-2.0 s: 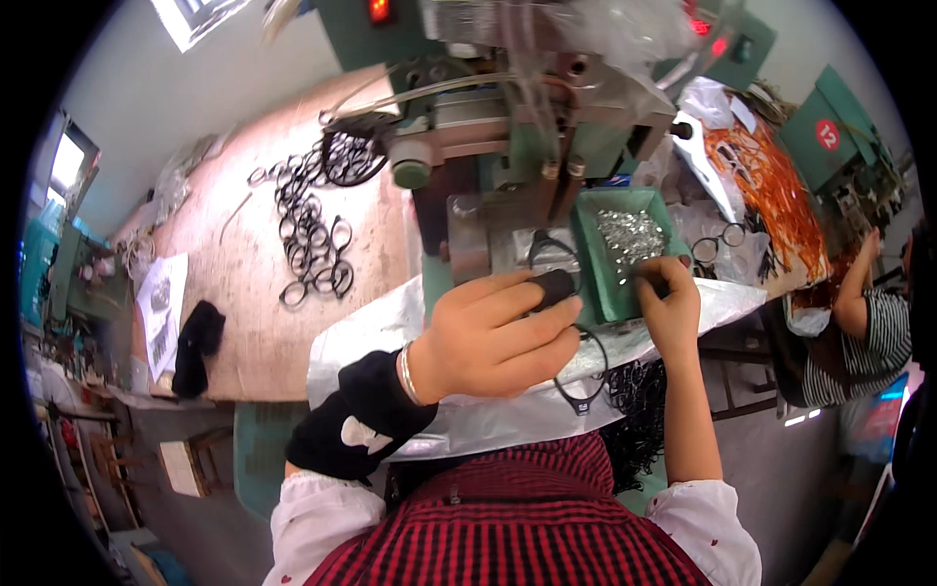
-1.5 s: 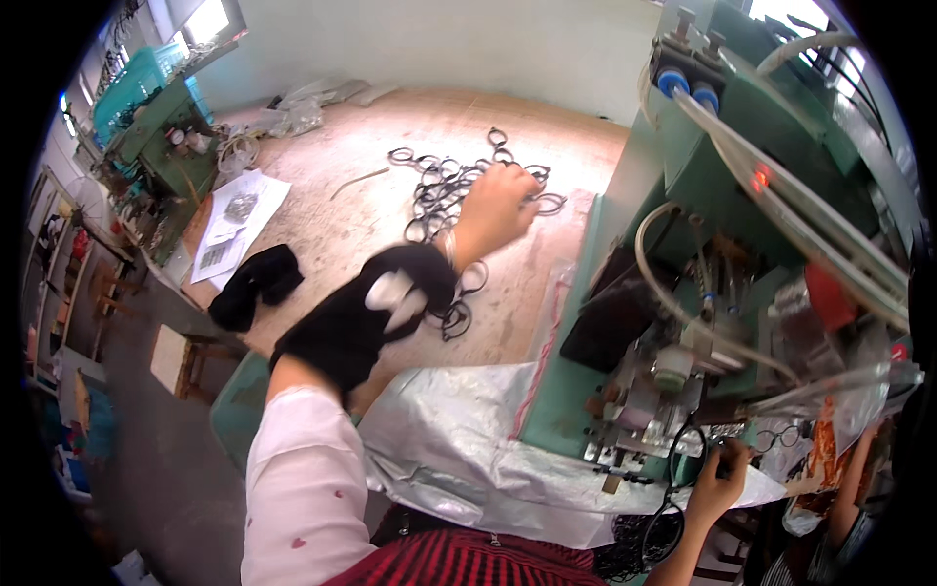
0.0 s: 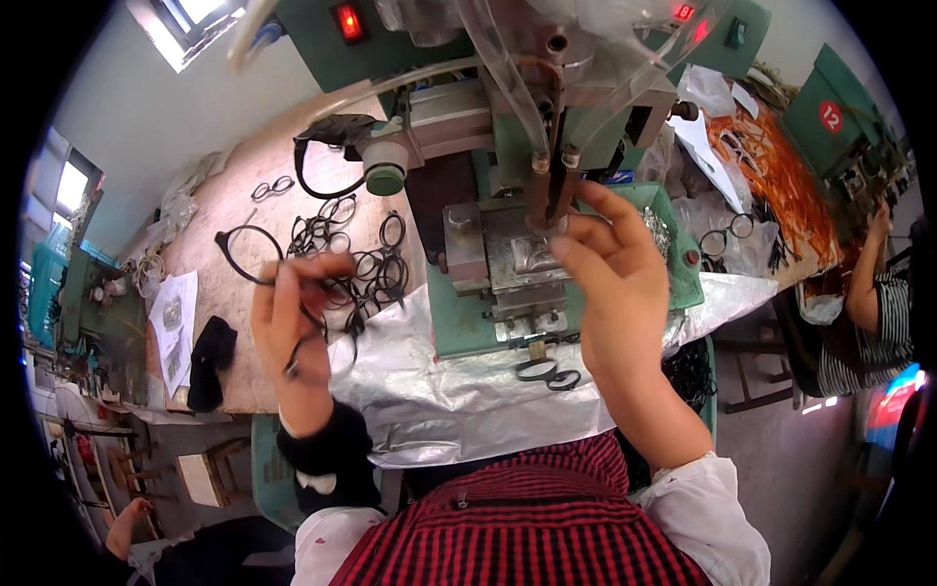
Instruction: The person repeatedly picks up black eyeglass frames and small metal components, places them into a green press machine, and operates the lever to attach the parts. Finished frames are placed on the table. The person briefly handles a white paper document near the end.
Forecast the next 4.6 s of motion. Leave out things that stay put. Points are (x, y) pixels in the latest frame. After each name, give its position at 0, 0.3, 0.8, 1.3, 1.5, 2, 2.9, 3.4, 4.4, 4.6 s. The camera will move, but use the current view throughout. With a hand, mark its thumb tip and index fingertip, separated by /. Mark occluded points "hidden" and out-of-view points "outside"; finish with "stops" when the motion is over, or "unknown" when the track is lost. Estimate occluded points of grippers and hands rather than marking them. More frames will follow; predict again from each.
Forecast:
black eyeglass frame: (281, 272) (561, 317) (566, 323) (564, 330) (564, 330) (564, 330) hidden hidden hidden hidden
black eyeglass frame: (310, 334) (551, 415) (574, 401) (525, 399) (564, 399) (439, 349) (578, 331) (560, 327) stops
black eyeglass frame: (272, 189) (272, 189) (272, 189) (272, 189) (272, 189) (272, 189) (272, 189) (272, 189) (359, 164) (309, 179)
left hand: (307, 266)/(337, 271) (556, 299)/(573, 331) (548, 307)/(595, 355) (497, 411)/(501, 393) (546, 408)/(565, 399) (432, 354)/(445, 355) (558, 344)/(566, 347) (466, 352)/(468, 339) (353, 173)/(353, 171) (315, 188)/(324, 189)
right hand: (558, 245)/(577, 189) (650, 227)/(661, 188) (640, 280)/(648, 276) (649, 249)/(652, 242) (662, 270)/(665, 260) (581, 233)/(594, 203) (678, 239)/(694, 212) (597, 245)/(591, 239) (658, 293)/(661, 285) (600, 256)/(608, 230)

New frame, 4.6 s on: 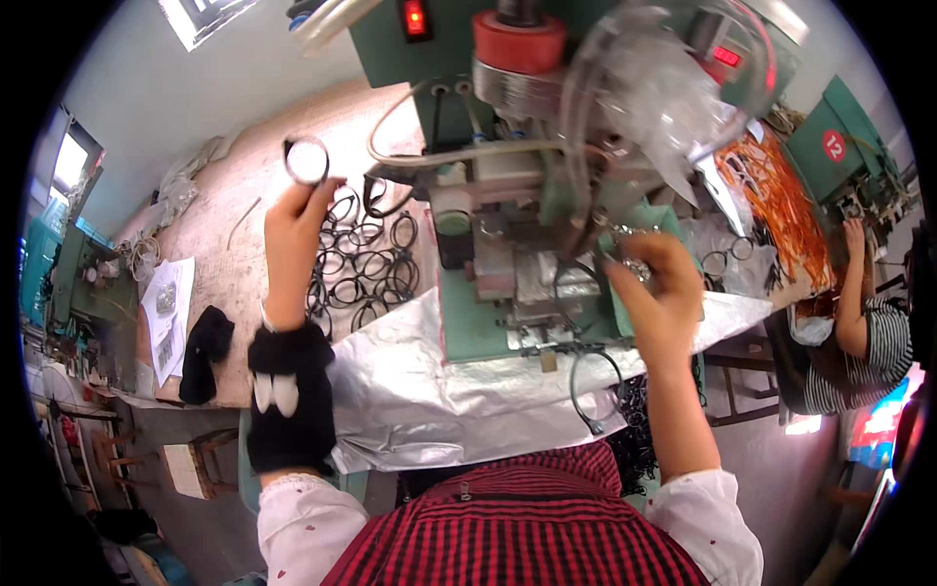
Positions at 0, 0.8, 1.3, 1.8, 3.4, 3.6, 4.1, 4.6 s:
black eyeglass frame: (319, 176) (573, 343) (588, 328) (594, 327) hidden hidden hidden hidden
black eyeglass frame: hidden hidden hidden (320, 227) (588, 337) (583, 339) (596, 347) (596, 347)
left hand: (327, 186)/(336, 188) (572, 332)/(605, 353) (563, 357)/(584, 375) (370, 263)/(367, 259) (575, 319)/(601, 341) (567, 326)/(592, 348) (383, 237)/(375, 236) (321, 228)/(318, 225)
right hand: (616, 273)/(624, 249) (653, 259)/(668, 216) (652, 297)/(658, 291) (651, 273)/(653, 264) (674, 276)/(682, 258) (645, 292)/(649, 285) (644, 268)/(644, 257) (674, 336)/(683, 323)

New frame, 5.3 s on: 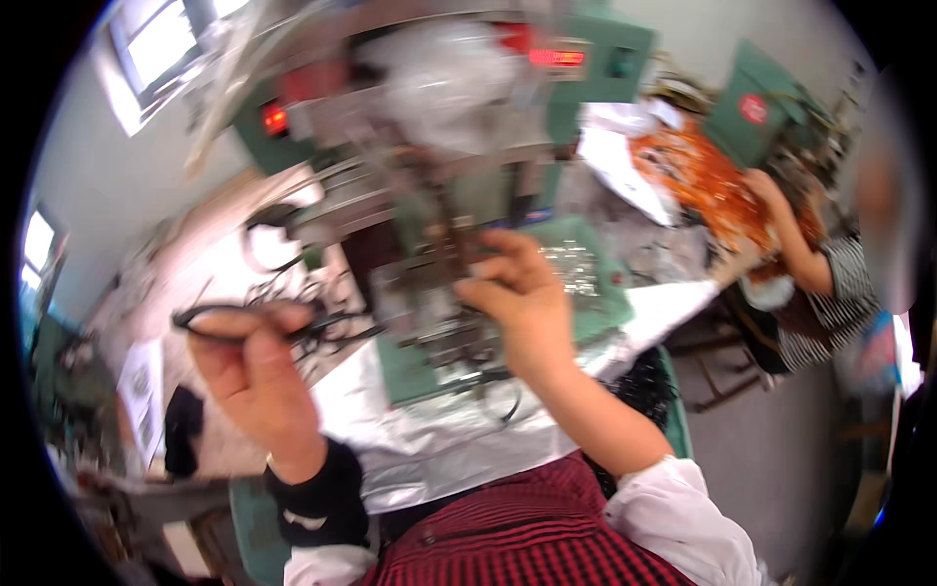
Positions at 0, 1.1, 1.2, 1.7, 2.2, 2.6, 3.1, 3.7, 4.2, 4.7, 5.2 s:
black eyeglass frame: (271, 321) (484, 362) (480, 370) (480, 370) (480, 370) (480, 370) (480, 370) hidden hidden hidden hidden
black eyeglass frame: hidden hidden hidden hidden (243, 362) (335, 356) (305, 327) (515, 358) (523, 427) stops
left hand: (260, 323)/(251, 310) (481, 381)/(481, 380) (484, 386)/(484, 381) (226, 411)/(221, 405) (232, 361)/(237, 367) (309, 346)/(311, 346) (325, 328)/(315, 314) (481, 395)/(483, 382) (244, 417)/(242, 407) (254, 398)/(250, 403) (274, 328)/(273, 335)
right hand: (462, 290)/(478, 242) (571, 307)/(575, 298) (567, 306)/(572, 299) (577, 283)/(574, 275) (604, 321)/(604, 311) (474, 285)/(488, 243) (473, 307)/(480, 244) (566, 301)/(567, 293) (551, 275)/(548, 263) (613, 327)/(612, 316) (476, 279)/(493, 232)

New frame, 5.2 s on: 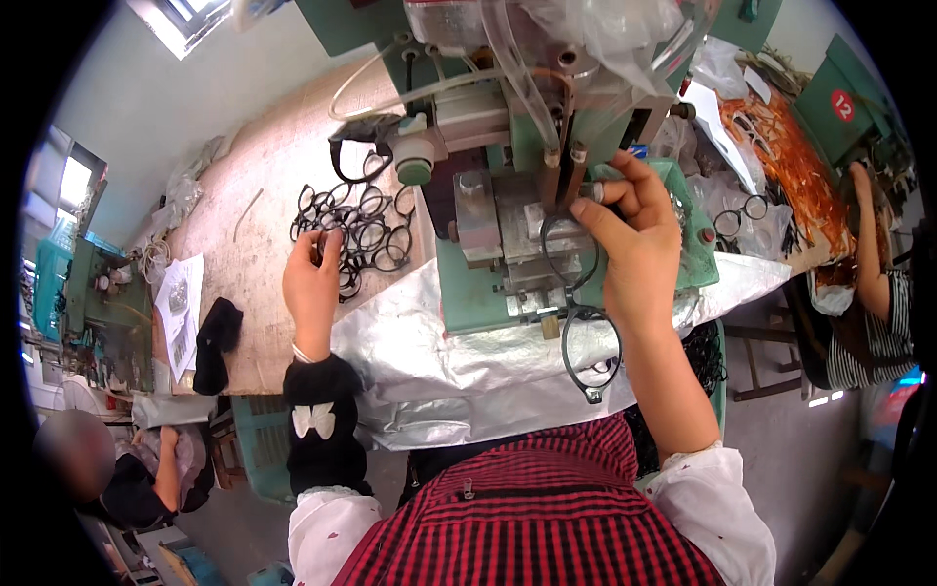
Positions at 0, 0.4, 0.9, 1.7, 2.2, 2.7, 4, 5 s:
black eyeglass frame: (322, 246) (413, 320) (577, 301) stops
black eyeglass frame: hidden hidden hidden hidden (330, 226) (314, 219) (576, 302) (576, 302)
left hand: (332, 241)/(330, 249) (417, 338)/(410, 335) (566, 324)/(579, 316) (352, 253)/(332, 252) (351, 228)/(356, 236) (331, 204)/(362, 171) (277, 302)/(270, 290) (377, 255)/(375, 251)
right hand: (575, 208)/(598, 161) (580, 229)/(596, 162) (668, 261)/(671, 248) (663, 234)/(663, 222) (627, 250)/(630, 226) (567, 209)/(590, 155) (675, 244)/(676, 235) (570, 214)/(590, 173)

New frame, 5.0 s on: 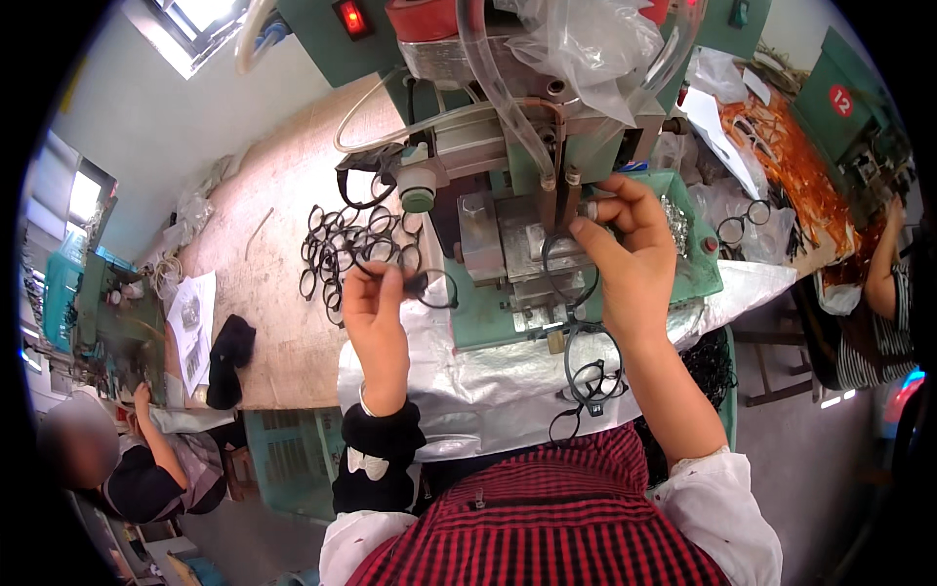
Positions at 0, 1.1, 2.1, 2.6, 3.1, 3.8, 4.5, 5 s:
black eyeglass frame: (404, 274) (602, 304) (563, 404) stops
black eyeglass frame: hidden hidden (336, 285) (376, 297) (549, 324) (394, 175) (587, 320) (581, 316)
left hand: (390, 273)/(388, 270) (565, 361)/(577, 352) (336, 283)/(329, 285) (391, 280)/(380, 284) (505, 340)/(514, 330) (392, 207)/(364, 186) (572, 341)/(584, 338) (536, 388)/(543, 370)
right hand: (576, 233)/(595, 191) (651, 251)/(656, 247) (693, 295)/(697, 283) (573, 227)/(594, 180) (558, 237)/(577, 187) (566, 233)/(586, 180) (693, 258)/(687, 233) (669, 273)/(671, 263)

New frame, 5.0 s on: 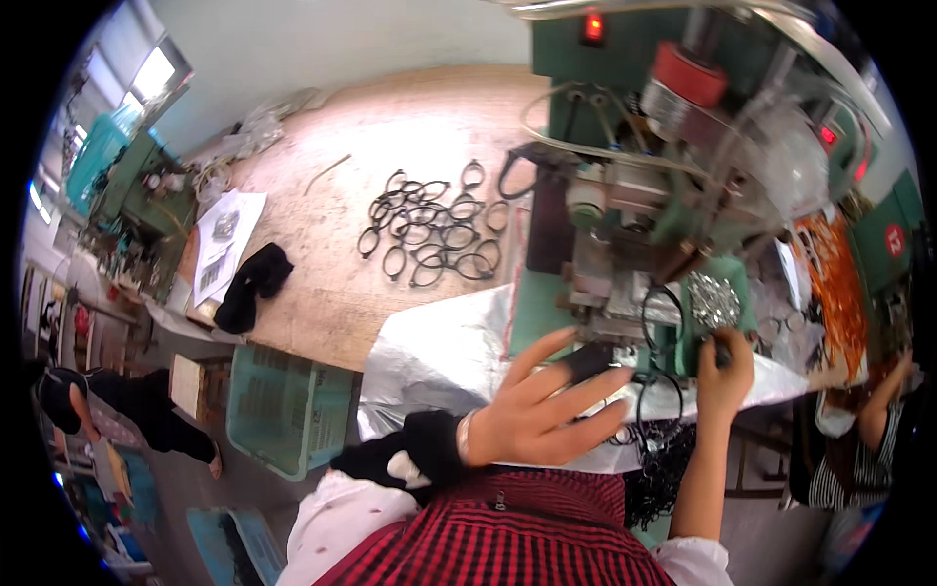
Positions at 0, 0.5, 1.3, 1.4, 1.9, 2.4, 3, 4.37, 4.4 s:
black eyeglass frame: hidden hidden (471, 274) (452, 249) (619, 395) (631, 359) (654, 359) hidden hidden
black eyeglass frame: hidden hidden hidden hidden hidden (478, 268) hidden (660, 375) (664, 366)
left hand: (592, 413)/(611, 400) (410, 251)/(412, 251) (475, 264)/(491, 268) (475, 256)/(488, 250) (647, 380)/(658, 394) (640, 349)/(650, 376) (455, 273)/(455, 270) (623, 385)/(635, 384) (627, 382)/(640, 383)
right hand: (712, 343)/(716, 336) (710, 338)/(715, 329) (673, 281)/(697, 257) (670, 283)/(694, 256) (698, 312)/(700, 270) (708, 343)/(714, 334) (708, 332)/(711, 320) (695, 294)/(713, 245) (717, 293)/(736, 253)

